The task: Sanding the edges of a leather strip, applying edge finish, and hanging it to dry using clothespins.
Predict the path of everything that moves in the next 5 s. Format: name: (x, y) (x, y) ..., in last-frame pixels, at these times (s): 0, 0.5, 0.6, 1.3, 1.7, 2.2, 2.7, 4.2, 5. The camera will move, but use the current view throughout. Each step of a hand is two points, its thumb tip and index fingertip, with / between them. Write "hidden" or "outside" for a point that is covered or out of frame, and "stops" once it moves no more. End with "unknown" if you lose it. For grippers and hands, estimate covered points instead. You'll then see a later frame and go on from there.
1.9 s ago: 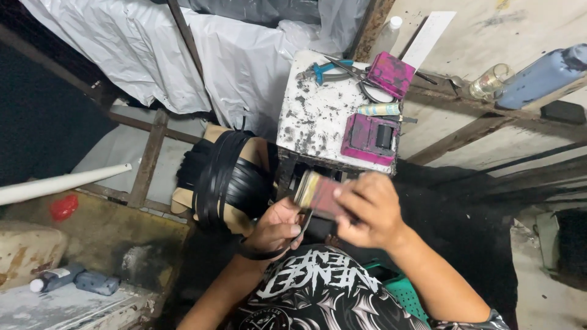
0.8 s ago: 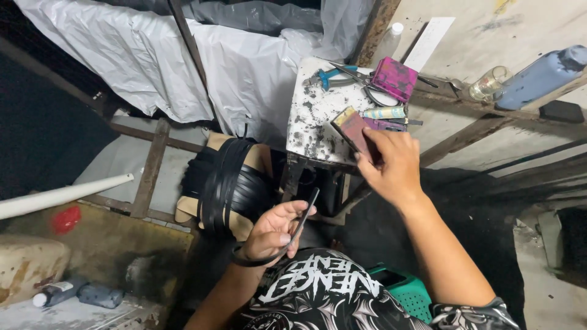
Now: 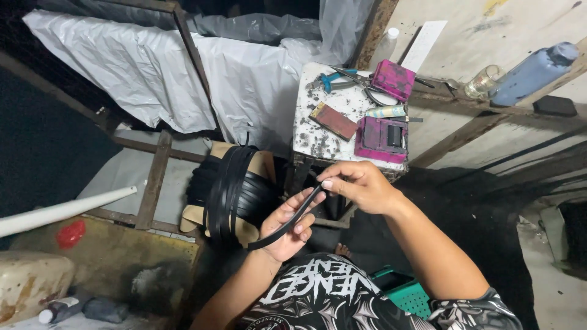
reddish-brown sanding block: (333, 121) (333, 121) (333, 121) (333, 121) (340, 121) (324, 112) (329, 98) stops
black leather strip: (287, 226) (318, 196) (326, 198) (355, 218) (355, 236) (385, 222) (412, 201) (390, 108) (366, 104)
left hand: (292, 215)/(313, 190) (333, 238)/(339, 236) (328, 222)/(324, 202) (368, 224)/(363, 219) (329, 141)/(344, 118) (328, 123)/(327, 101) (419, 206)/(417, 205) (372, 109)/(371, 112) (345, 102)/(344, 102)
right hand: (326, 182)/(319, 177) (359, 188)/(354, 176) (359, 190)/(355, 177) (372, 213)/(366, 209) (379, 229)/(377, 231) (397, 225)/(388, 223) (425, 203)/(417, 200) (402, 125)/(404, 123) (402, 126)/(402, 124)

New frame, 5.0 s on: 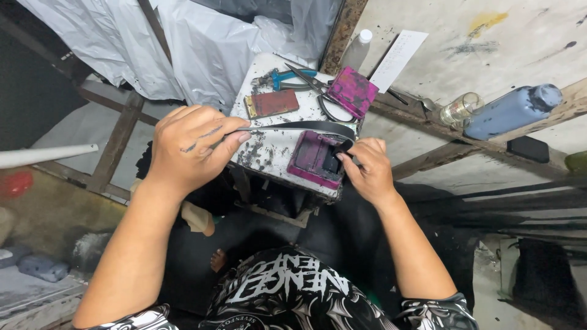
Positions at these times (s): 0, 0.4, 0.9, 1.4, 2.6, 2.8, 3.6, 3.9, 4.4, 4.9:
black leather strip: (292, 126) (271, 113) (242, 104) (237, 123) (240, 131) (242, 132) (253, 134) (254, 134) (330, 155) (334, 157)
left hand: (243, 127)/(245, 126) (215, 114)/(219, 110) (187, 94)/(189, 91) (184, 110)/(190, 105) (309, 147)/(307, 148) (313, 148)/(311, 148) (326, 152)/(326, 152) stops
right hand: (342, 153)/(342, 151) (338, 156)/(335, 149) (334, 157)/(337, 153) (332, 159)/(329, 154) (333, 155)/(333, 157) (338, 157)/(340, 158) (361, 162)/(363, 167) (371, 166)/(375, 172) (394, 176)/(397, 180) (422, 189)/(424, 194)

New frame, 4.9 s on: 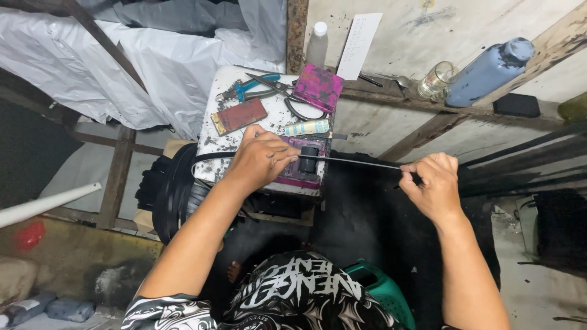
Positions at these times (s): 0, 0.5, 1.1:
black leather strip: (310, 157) (320, 159) (337, 162)
right hand: (405, 171)/(408, 176) (437, 182)/(435, 184) (475, 192)/(473, 189)

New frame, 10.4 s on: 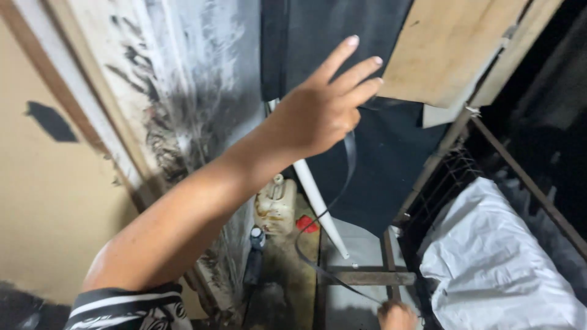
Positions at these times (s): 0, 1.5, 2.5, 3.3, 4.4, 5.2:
black leather strip: (310, 225) (368, 178) (413, 157) (425, 139) (389, 98) (353, 90)
left hand: (361, 103)/(368, 96) (338, 93)/(349, 68) (203, 136)/(174, 120) (209, 143)/(182, 132) (208, 154)/(185, 156) (205, 174)/(190, 161)
right hand: (378, 304)/(380, 303) (414, 85)/(413, 86) (472, 57)/(465, 67) (478, 48)/(477, 59) outside outside

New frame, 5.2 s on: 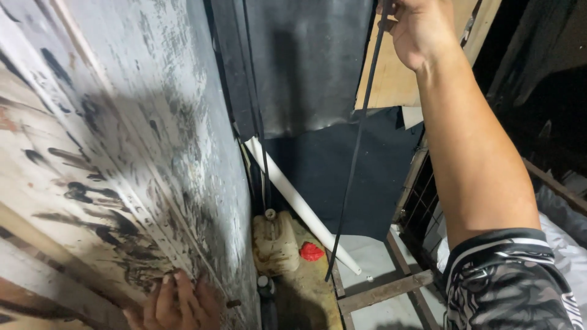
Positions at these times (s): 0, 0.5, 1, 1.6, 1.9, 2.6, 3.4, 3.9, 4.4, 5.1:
black leather strip: (360, 133) (337, 134) (317, 135) (309, 99) (309, 91) (296, 55) (292, 48) (284, 41) (286, 33) (282, 32)
left hand: (206, 280)/(181, 271) (213, 286)/(183, 273) (273, 280)/(266, 269) (285, 111)/(276, 96) (261, 28)/(245, 15) outside outside outside outside outside

